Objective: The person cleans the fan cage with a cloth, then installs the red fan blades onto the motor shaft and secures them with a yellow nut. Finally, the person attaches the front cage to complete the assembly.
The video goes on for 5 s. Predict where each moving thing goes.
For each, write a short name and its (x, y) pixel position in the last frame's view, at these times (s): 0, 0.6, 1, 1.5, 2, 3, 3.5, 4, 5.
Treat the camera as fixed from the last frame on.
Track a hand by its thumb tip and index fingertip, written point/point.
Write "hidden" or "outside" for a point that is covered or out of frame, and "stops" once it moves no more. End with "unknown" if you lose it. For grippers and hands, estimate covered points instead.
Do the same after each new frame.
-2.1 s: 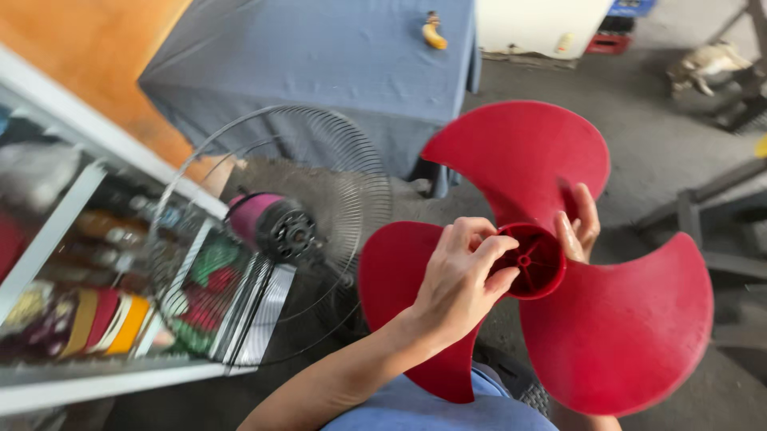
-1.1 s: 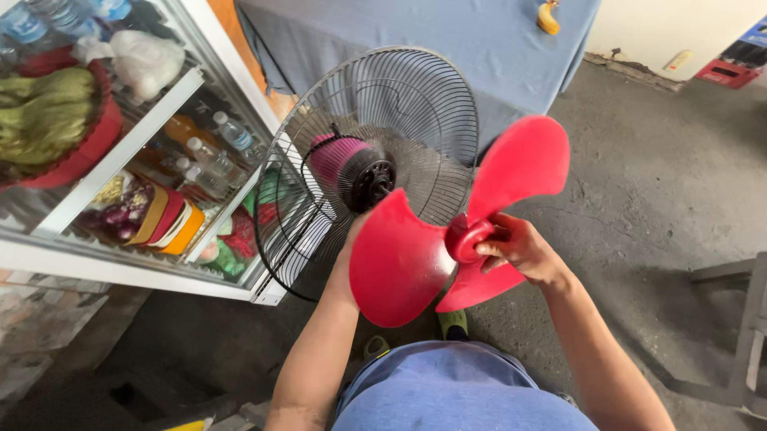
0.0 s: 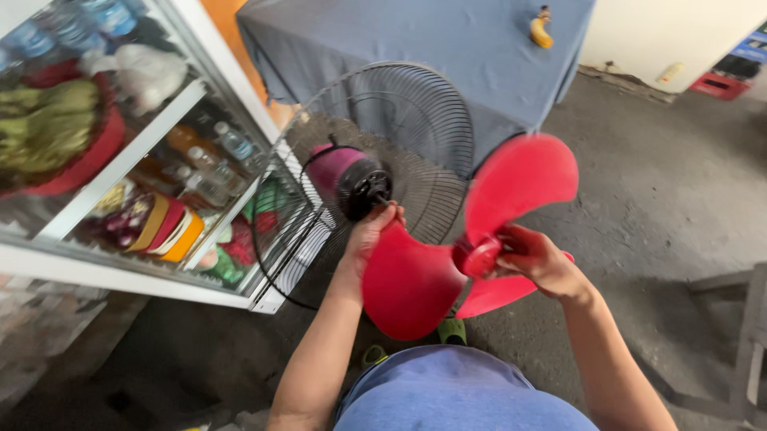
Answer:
red three-blade fan propeller: (477, 255) (472, 268) (483, 254) (474, 267) (466, 247) (430, 246) (433, 239) (440, 245) (435, 249)
pedestal fan with pink motor and rear wire cage: (363, 189) (365, 168) (375, 154) (366, 164) (360, 167) (357, 176) (372, 190) (385, 195) (380, 201)
left hand: (389, 210)/(392, 205) (397, 210)/(400, 206) (396, 210)/(402, 204) (400, 213)/(406, 213) (404, 216)/(407, 224) (408, 228)/(412, 228) (413, 237)/(419, 238) (427, 234)/(433, 235) (411, 234)/(423, 237)
right hand: (499, 259)/(486, 238) (492, 267)/(481, 252) (503, 256)/(493, 241) (494, 268)/(481, 253) (483, 246)/(470, 233) (444, 240)/(431, 228) (447, 238)/(434, 223) (455, 243)/(445, 227) (453, 246)/(443, 229)

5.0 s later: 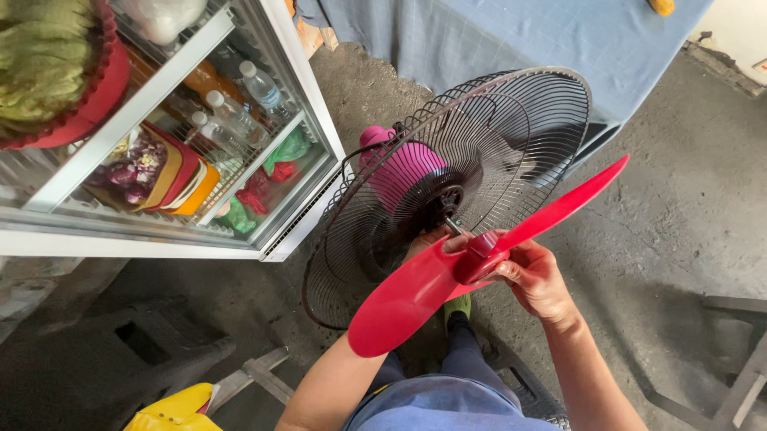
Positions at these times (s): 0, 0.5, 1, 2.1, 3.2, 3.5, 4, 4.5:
red three-blade fan propeller: (478, 259) (480, 257) (482, 245) (474, 235) (471, 215) (465, 207) (454, 200) (466, 204)
pedestal fan with pink motor and rear wire cage: (434, 200) (438, 197) (444, 187) (436, 182) (449, 197) (452, 190) (443, 178) (453, 170)
left hand: (451, 230)/(464, 238) (437, 236)/(453, 240) (430, 237)/(445, 236) (437, 236)/(447, 222) (413, 182)/(360, 100) (430, 189)/(390, 101) (396, 189)/(381, 108) (390, 171)/(386, 105)
right hand: (503, 264)/(491, 235) (501, 264)/(491, 234) (504, 251)/(494, 227) (490, 240)/(479, 217) (488, 222)/(479, 203) (482, 214)/(469, 198) (467, 218)/(455, 201) (482, 221)/(477, 207)

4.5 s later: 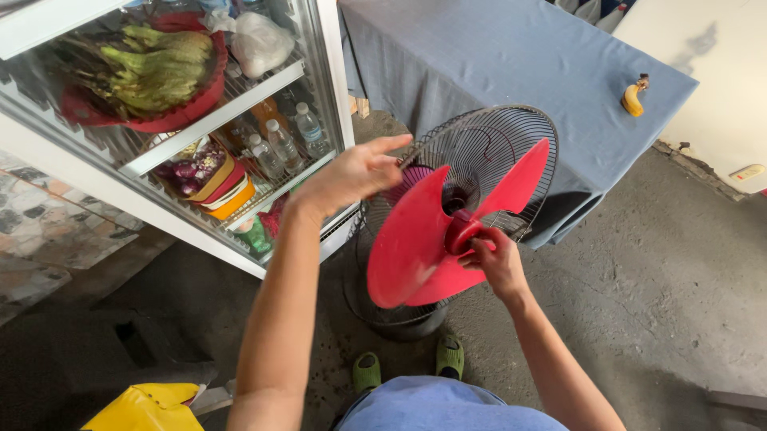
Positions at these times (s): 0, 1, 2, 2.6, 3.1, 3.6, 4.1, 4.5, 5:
red three-blade fan propeller: (461, 233) (491, 229) (498, 253) (466, 266) (279, 284) stops
yellow plastic nut: hidden hidden hidden hidden outside outside outside outside (299, 361)
pedestal fan with pink motor and rear wire cage: (449, 198) (462, 214) (481, 227) (285, 239) stops
left hand: (402, 171)/(400, 134) (435, 189)/(421, 177) (462, 213)/(451, 187) (372, 180)/(365, 166) (180, 350)/(184, 338) outside outside (189, 357)/(198, 337) (337, 315)/(334, 305)
right hand: (473, 241)/(469, 232) (455, 264)/(485, 239) (461, 290)/(486, 271) (457, 290)/(478, 246) (316, 375)/(316, 370) outside outside (253, 338)/(240, 337) (360, 333)/(352, 311)

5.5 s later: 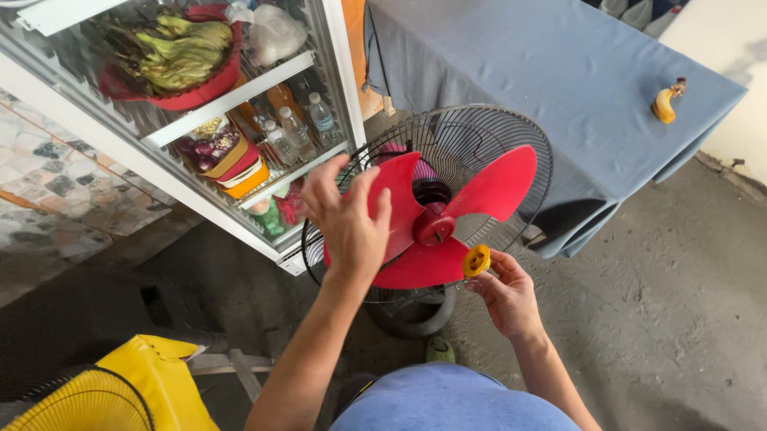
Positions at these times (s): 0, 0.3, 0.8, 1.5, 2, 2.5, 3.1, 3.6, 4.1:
yellow plastic nut: (477, 260) (465, 253) (467, 243) (471, 257) (467, 255) (469, 260) (468, 258) stops
pedestal fan with pink motor and rear wire cage: (431, 194) (430, 187) (440, 186) (450, 188) stops
left hand: (388, 192)/(377, 173) (402, 172)/(388, 148) (421, 196)/(410, 174) (435, 202)/(427, 200) stops
right hand: (480, 272)/(478, 253) (469, 270)/(470, 249) (471, 267)/(484, 250) (472, 279)/(487, 264) (471, 277)/(486, 262) (472, 278)/(487, 266) (465, 279)/(485, 261) (473, 275)/(484, 265) (476, 274)/(492, 262)

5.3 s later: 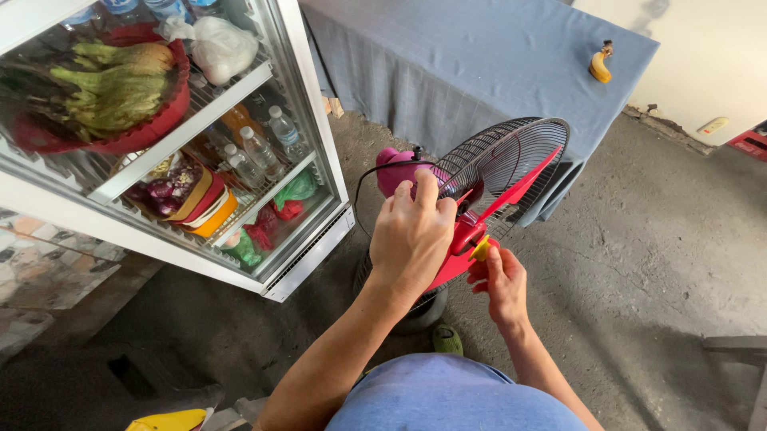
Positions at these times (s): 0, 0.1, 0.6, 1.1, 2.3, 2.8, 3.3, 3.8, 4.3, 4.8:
right hand: (489, 249)/(483, 251) (486, 246)/(479, 250) (476, 260)/(485, 240) (489, 256)/(494, 249) (473, 257)/(481, 239) (483, 244)/(473, 245) (488, 249)/(484, 244) (471, 255)/(480, 236) (484, 244)/(476, 241) (469, 259)/(472, 247)

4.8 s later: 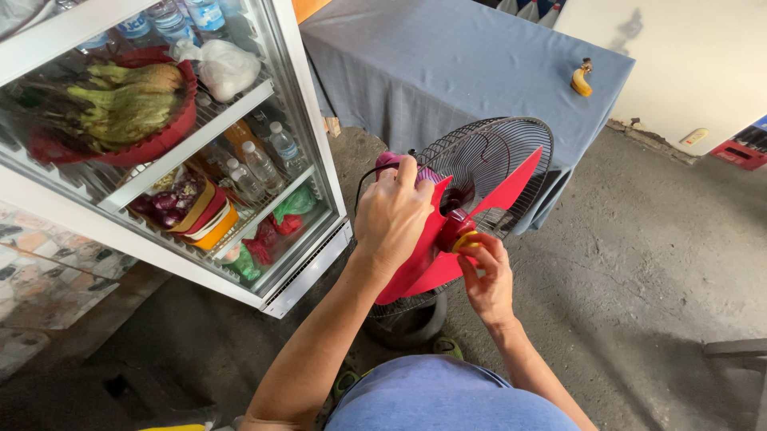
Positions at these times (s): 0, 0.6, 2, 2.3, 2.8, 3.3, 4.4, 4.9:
right hand: (461, 258)/(464, 246) (469, 252)/(471, 241) (476, 250)/(466, 250) (473, 253)/(473, 242) (479, 246)/(470, 241) (490, 245)/(477, 250) (483, 246)/(465, 258) (474, 246)/(472, 257)

